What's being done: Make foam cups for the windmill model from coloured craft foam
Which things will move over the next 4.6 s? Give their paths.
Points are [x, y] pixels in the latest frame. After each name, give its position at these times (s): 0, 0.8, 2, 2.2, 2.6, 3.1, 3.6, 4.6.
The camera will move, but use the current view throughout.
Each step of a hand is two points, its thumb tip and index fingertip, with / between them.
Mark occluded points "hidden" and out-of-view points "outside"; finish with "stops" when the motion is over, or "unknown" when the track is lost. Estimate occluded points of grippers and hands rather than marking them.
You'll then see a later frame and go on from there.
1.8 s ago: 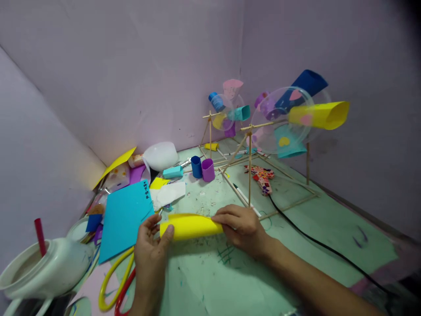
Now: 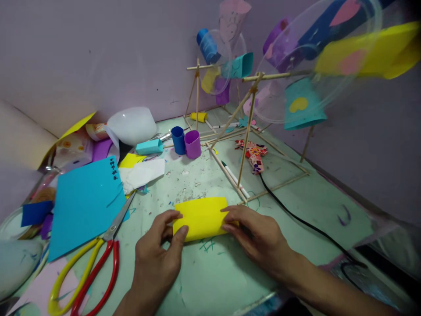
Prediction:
yellow craft foam sheet: [201, 219] [202, 211] [194, 217] [197, 217] [199, 220] [193, 221] [201, 230] [188, 224]
left hand: [183, 225]/[179, 213] [190, 217]/[186, 220] [180, 233]/[186, 211] [181, 231]/[187, 211] [187, 232]/[192, 211] [184, 230]/[188, 213] [186, 239]/[193, 221] [148, 245]/[158, 235]
right hand: [228, 226]/[224, 220] [216, 218]/[213, 209] [185, 237]/[191, 197] [186, 240]/[189, 198] [187, 241]/[189, 197] [203, 212]/[190, 198] [211, 217]/[196, 219] [208, 210]/[209, 205]

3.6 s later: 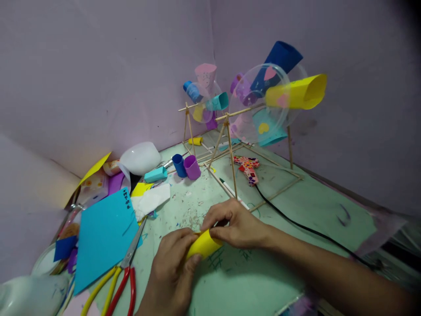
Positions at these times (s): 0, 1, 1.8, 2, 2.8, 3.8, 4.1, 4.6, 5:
yellow craft foam sheet: [205, 245] [192, 240] [178, 252] [180, 247] [184, 241] [187, 249] stops
left hand: [193, 256]/[198, 238] [160, 260]/[167, 250] [158, 250]/[158, 254] [159, 247]/[160, 250] [157, 244]/[158, 239] [155, 251]/[165, 253] [162, 250]/[167, 252] [162, 254]/[165, 255] [163, 254]/[165, 255]
right hand: [212, 231]/[199, 235] [209, 226]/[210, 221] [200, 243]/[196, 239] [201, 241]/[197, 241] [200, 240]/[209, 231] [204, 243]/[210, 231] [205, 240]/[209, 232] [203, 243]/[209, 235] [202, 247]/[212, 238]

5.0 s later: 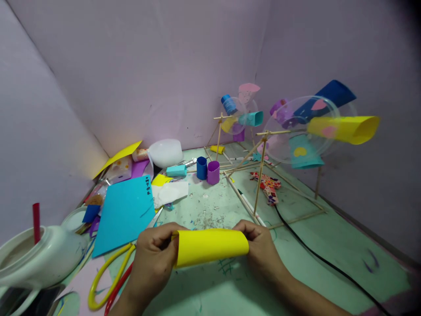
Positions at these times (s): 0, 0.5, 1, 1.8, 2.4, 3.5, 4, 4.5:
yellow craft foam sheet: [210, 246] [217, 231] [210, 242] [204, 243] [214, 219] [197, 244] stops
left hand: [189, 240]/[190, 242] [173, 223]/[191, 233] [222, 262]/[202, 225] [214, 259]/[211, 253] [194, 234]/[187, 214] [184, 231]/[171, 236] unknown
right hand: [222, 245]/[231, 241] [225, 236]/[233, 235] [220, 243]/[229, 240] [214, 253]/[225, 246] [236, 226]/[231, 228] [229, 253]/[219, 251] [230, 244]/[221, 249] [231, 241]/[221, 245]

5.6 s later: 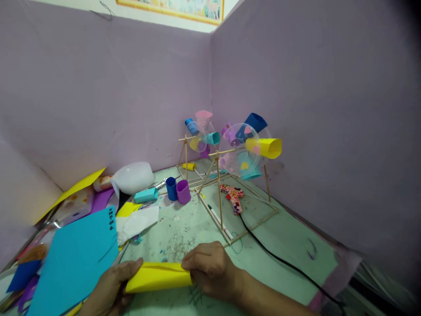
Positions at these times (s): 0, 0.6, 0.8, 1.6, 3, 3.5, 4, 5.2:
yellow craft foam sheet: [159, 276] [164, 273] [160, 275] [163, 253] [150, 290] [153, 288] [154, 288] [147, 290]

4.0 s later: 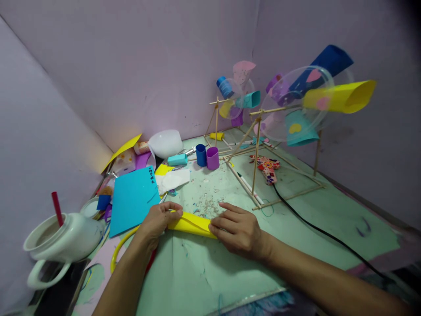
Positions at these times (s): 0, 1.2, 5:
left hand: [186, 212]/[181, 210] [182, 215]/[176, 203] [203, 226]/[191, 207]
right hand: [215, 228]/[212, 233] [210, 220]/[201, 222] [201, 207]/[195, 214]

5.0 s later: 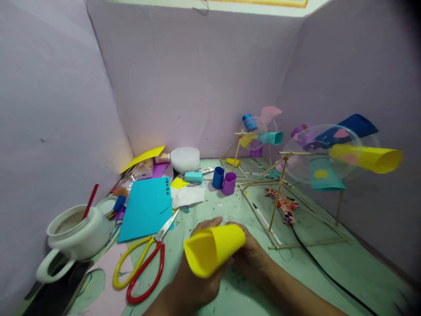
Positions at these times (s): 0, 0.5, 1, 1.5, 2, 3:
yellow craft foam sheet: [213, 248] [216, 224] [208, 233] [205, 248] [209, 244] [214, 243]
left hand: [228, 252]/[216, 229] [185, 212]/[180, 207] [190, 220]/[185, 218] [187, 221]/[190, 228] [190, 226]/[187, 223] [193, 225]/[187, 222]
right hand: [224, 231]/[215, 236] [237, 228]/[226, 226] [234, 241]/[223, 237] [230, 267]/[222, 267] [234, 263]/[225, 258] [243, 240]/[235, 241]

